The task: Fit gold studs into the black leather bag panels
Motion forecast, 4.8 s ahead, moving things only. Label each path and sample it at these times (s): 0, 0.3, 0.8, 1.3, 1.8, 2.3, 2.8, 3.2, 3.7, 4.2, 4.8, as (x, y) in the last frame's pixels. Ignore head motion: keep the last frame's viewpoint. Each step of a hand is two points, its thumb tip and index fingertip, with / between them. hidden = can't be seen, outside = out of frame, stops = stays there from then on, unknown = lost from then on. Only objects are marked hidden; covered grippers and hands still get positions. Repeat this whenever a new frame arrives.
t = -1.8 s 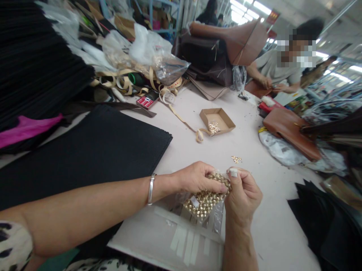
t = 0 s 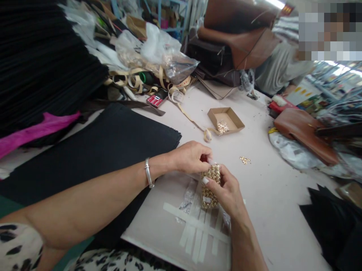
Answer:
sheet of gold studs: (211, 187) (210, 193) (211, 196) (203, 191) (210, 189) (219, 192) (220, 186) (215, 177) (239, 167) (225, 171) (224, 168)
clear plastic stud wrapper: (211, 185) (210, 192) (211, 195) (219, 194) (229, 191) (219, 191) (216, 187) (207, 180) (237, 167) (221, 173) (222, 171)
left hand: (206, 167)/(209, 168) (202, 171)/(205, 173) (201, 173)/(206, 175) (209, 165)/(211, 168) (218, 171)/(219, 170) (224, 171)/(215, 172) (226, 167)/(217, 168) (221, 156)/(214, 158) (219, 152)/(213, 158) (229, 184)/(216, 189) (225, 169)/(214, 185)
right hand: (206, 180)/(208, 172) (206, 185)/(207, 180) (207, 187)/(207, 182) (208, 186)/(208, 176) (215, 169)/(215, 174) (224, 169)/(221, 177) (229, 167)/(223, 163) (227, 160)/(226, 159) (256, 159)/(254, 160) (229, 162)/(226, 160) (232, 162)/(229, 162)

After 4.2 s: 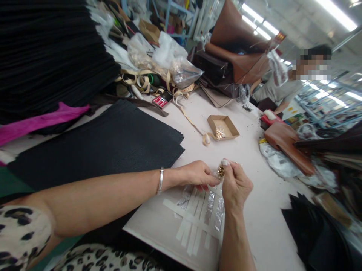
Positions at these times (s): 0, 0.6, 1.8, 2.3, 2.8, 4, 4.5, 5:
sheet of gold studs: (221, 172) (220, 170) (220, 170) (234, 165) (242, 170) (212, 149) stops
clear plastic stud wrapper: (221, 172) (221, 171) (219, 172) (229, 166) (233, 172) (284, 177) (298, 237) (298, 237)
left hand: (226, 183)/(213, 187) (223, 170)/(211, 184) (211, 166)/(209, 174) (213, 168)/(209, 176) (216, 180)/(215, 179) (213, 155)/(214, 149) (211, 150)/(213, 150) (213, 156)/(218, 155)
right hand: (227, 163)/(223, 162) (229, 164)/(226, 164) (233, 162)/(230, 164) (246, 158)/(245, 162) (251, 163)/(251, 168) (299, 167)/(296, 161) (228, 187)/(230, 166) (209, 160)/(208, 156)

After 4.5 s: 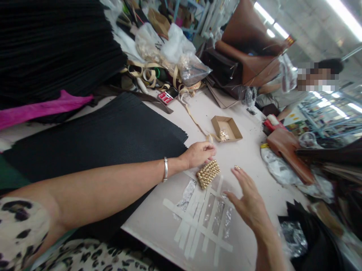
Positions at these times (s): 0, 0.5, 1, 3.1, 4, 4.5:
bunch of loose gold stud caps: (223, 135) (223, 135) hidden (222, 164) (205, 176) (221, 187)
small clear plastic bag: hidden hidden hidden hidden (205, 179) (227, 191)
left hand: (215, 152)/(217, 153) (218, 158)/(223, 158) (214, 166)/(219, 167) (237, 182)/(220, 175) (213, 171)/(213, 168) (232, 188)/(227, 193)
right hand: (229, 191)/(233, 170) (211, 162)/(211, 157) (200, 126)/(200, 122) (207, 149)/(204, 141) (219, 178)/(217, 177) (240, 185)/(236, 184)

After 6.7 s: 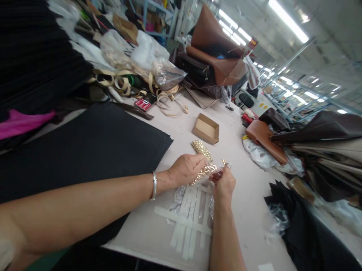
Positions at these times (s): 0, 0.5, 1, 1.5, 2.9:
bunch of loose gold stud caps: (204, 174) (209, 174) (227, 176) (233, 174) (224, 165)
small clear plastic bag: (206, 174) (210, 175) (228, 175) (235, 174) (236, 163)
left hand: (206, 162)/(202, 170) (212, 163)/(214, 170) (206, 165)/(210, 162) (205, 161)/(202, 159) (200, 163)/(202, 162)
right hand: (225, 163)/(218, 170) (215, 178)/(207, 177) (232, 175)/(229, 177) (234, 171)/(234, 178) (236, 161)/(239, 164)

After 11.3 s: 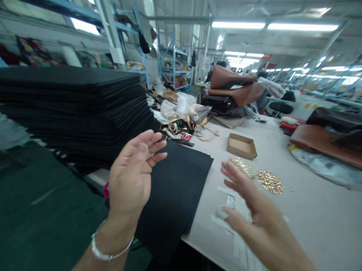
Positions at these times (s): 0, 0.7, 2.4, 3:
sheet of gold studs: (243, 167) (243, 167) (240, 165) (232, 159)
thin stack of black leather panels: (173, 188) (163, 193) (168, 174) (168, 174)
left hand: (144, 141)/(150, 133) (120, 202)/(101, 190) (214, 167)/(209, 157) (227, 147)/(225, 147)

